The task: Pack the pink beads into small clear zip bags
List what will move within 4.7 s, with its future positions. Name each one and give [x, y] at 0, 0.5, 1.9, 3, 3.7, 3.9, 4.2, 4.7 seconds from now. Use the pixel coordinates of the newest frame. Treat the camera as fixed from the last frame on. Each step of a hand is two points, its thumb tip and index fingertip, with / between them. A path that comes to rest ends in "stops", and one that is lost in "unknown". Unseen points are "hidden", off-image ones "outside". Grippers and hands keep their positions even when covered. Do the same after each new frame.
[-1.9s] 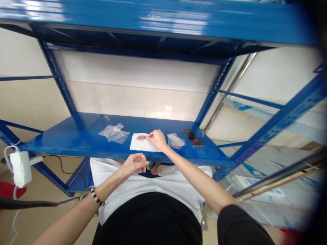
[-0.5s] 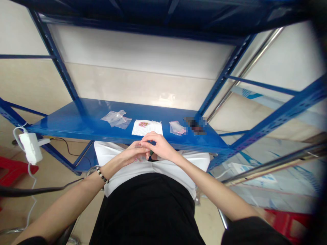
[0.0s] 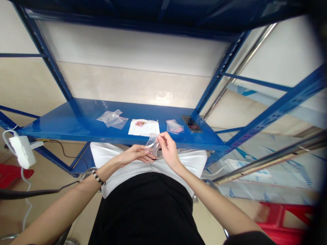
small clear zip bag with pink beads: [152, 146] [153, 146] [151, 147] [153, 146] [138, 146] [139, 144] [139, 143] [141, 145]
left hand: [151, 151]/[156, 152] [150, 152]/[152, 152] [152, 156]/[151, 149] [152, 154]/[154, 151] [143, 138]/[144, 142] [144, 138]/[145, 142] [144, 137]/[145, 141] [147, 140]/[147, 143]
right hand: [160, 137]/[158, 141] [159, 137]/[157, 140] [156, 140]/[154, 142] [159, 137]/[161, 130] [147, 121]/[146, 121] [146, 121]/[145, 122] [148, 119]/[147, 120] [142, 133]/[142, 134]

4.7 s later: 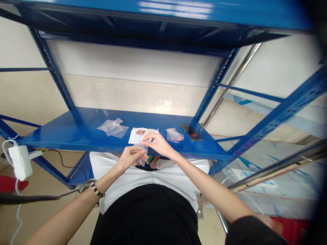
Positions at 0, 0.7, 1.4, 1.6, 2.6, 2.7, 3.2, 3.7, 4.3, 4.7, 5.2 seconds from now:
small clear zip bag with pink beads: [141, 156] [145, 157] [149, 156] [150, 156] [154, 156] [155, 157] [155, 158] [151, 161] [150, 161] [150, 160] [150, 164]
left hand: [147, 150]/[147, 153] [143, 147]/[151, 153] [152, 163]/[150, 154] [153, 165]/[151, 155] [154, 165]/[155, 162] [154, 166]/[156, 162] [154, 170]/[159, 165] [149, 152]/[148, 157] [146, 151]/[144, 157] [146, 152]/[146, 157] [149, 156]/[148, 158]
right hand: [142, 143]/[142, 144] [147, 146]/[147, 150] [152, 148]/[150, 146] [155, 147]/[153, 148] [158, 147]/[158, 138] [158, 146]/[158, 139] [159, 148]/[160, 142] [156, 151]/[155, 149] [157, 153]/[157, 160] [156, 153]/[157, 160] [153, 158]/[154, 161]

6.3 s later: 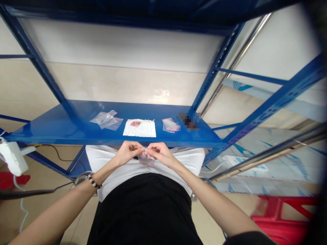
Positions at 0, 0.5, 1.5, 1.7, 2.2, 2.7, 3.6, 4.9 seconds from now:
small clear zip bag with pink beads: [146, 157] [146, 157] [146, 156] [148, 152] [148, 149] [151, 151] [154, 149] [169, 124]
small clear zip bag: hidden hidden hidden hidden hidden hidden [109, 116] [102, 118]
left hand: [145, 150]/[146, 152] [145, 149]/[144, 151] [145, 148]/[144, 150] [142, 144]/[142, 147] [141, 143]/[141, 146] [142, 147]/[142, 152] [142, 145]/[136, 154] [142, 151]/[139, 155]
right hand: [146, 151]/[147, 156] [147, 149]/[147, 154] [147, 148]/[147, 153] [149, 146]/[149, 151] [153, 141]/[151, 144] [154, 142]/[152, 147] [159, 131]/[158, 138] [109, 121]/[104, 118]

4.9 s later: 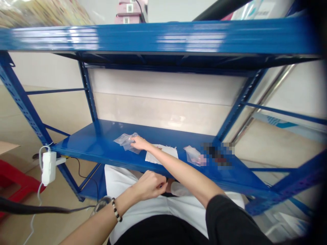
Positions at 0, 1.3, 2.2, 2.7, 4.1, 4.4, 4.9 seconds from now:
small clear zip bag: [130, 142] [178, 188] [177, 189] [177, 189] [172, 194] hidden hidden
left hand: [165, 185]/[161, 190] [174, 188]/[176, 186] [172, 184]/[175, 189] [172, 184]/[173, 190] [166, 186]/[171, 178] [164, 188]/[171, 180] [166, 191]/[168, 187]
right hand: [132, 145]/[128, 140] [173, 182]/[169, 182] [172, 184]/[170, 181] [172, 186]/[168, 180] [170, 196]/[161, 188] [169, 199]/[158, 191] [169, 203]/[160, 199]

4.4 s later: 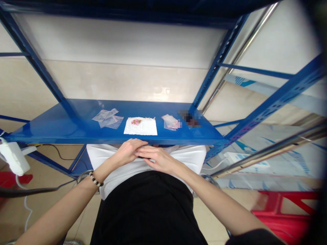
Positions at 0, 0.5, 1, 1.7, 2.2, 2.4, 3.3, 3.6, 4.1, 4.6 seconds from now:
left hand: [142, 152]/[148, 144] [144, 154]/[146, 150] [144, 156]/[146, 155] [146, 163]/[148, 160] [146, 163]/[146, 161] [146, 165]/[145, 163] [146, 164]/[145, 162] [145, 165]/[145, 162] [146, 164]/[144, 162] [146, 161]/[144, 160]
right hand: [145, 159]/[135, 155] [145, 162]/[138, 160] [145, 168]/[140, 165] [145, 169]/[144, 169] [143, 171]/[143, 171] [144, 173]/[145, 172] [145, 172]/[145, 171] stops

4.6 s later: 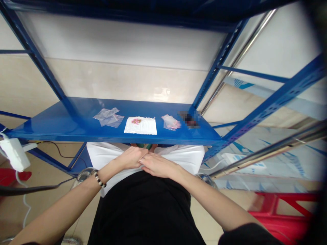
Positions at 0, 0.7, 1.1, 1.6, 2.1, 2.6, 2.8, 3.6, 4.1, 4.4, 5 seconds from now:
small clear zip bag: hidden [140, 146] [133, 144] [131, 143] [133, 145] [134, 145] [133, 143] [129, 140] [129, 143] stops
left hand: [145, 160]/[144, 159] [141, 142]/[136, 146] [138, 138]/[132, 143] [137, 136]/[133, 142] [138, 136]/[133, 143] [140, 137]/[134, 143] [139, 136]/[134, 142] [136, 131]/[132, 138] [136, 132]/[131, 138] [136, 133]/[131, 140] [137, 135]/[132, 141]
right hand: [144, 169]/[143, 167] [151, 146]/[142, 146] [148, 119]/[143, 117] [141, 118]/[140, 119] [145, 119]/[139, 119] [142, 119]/[142, 120] [143, 116]/[141, 117] [127, 128]/[126, 131] [138, 119]/[137, 119] [137, 122]/[137, 122] [139, 130]/[140, 128]

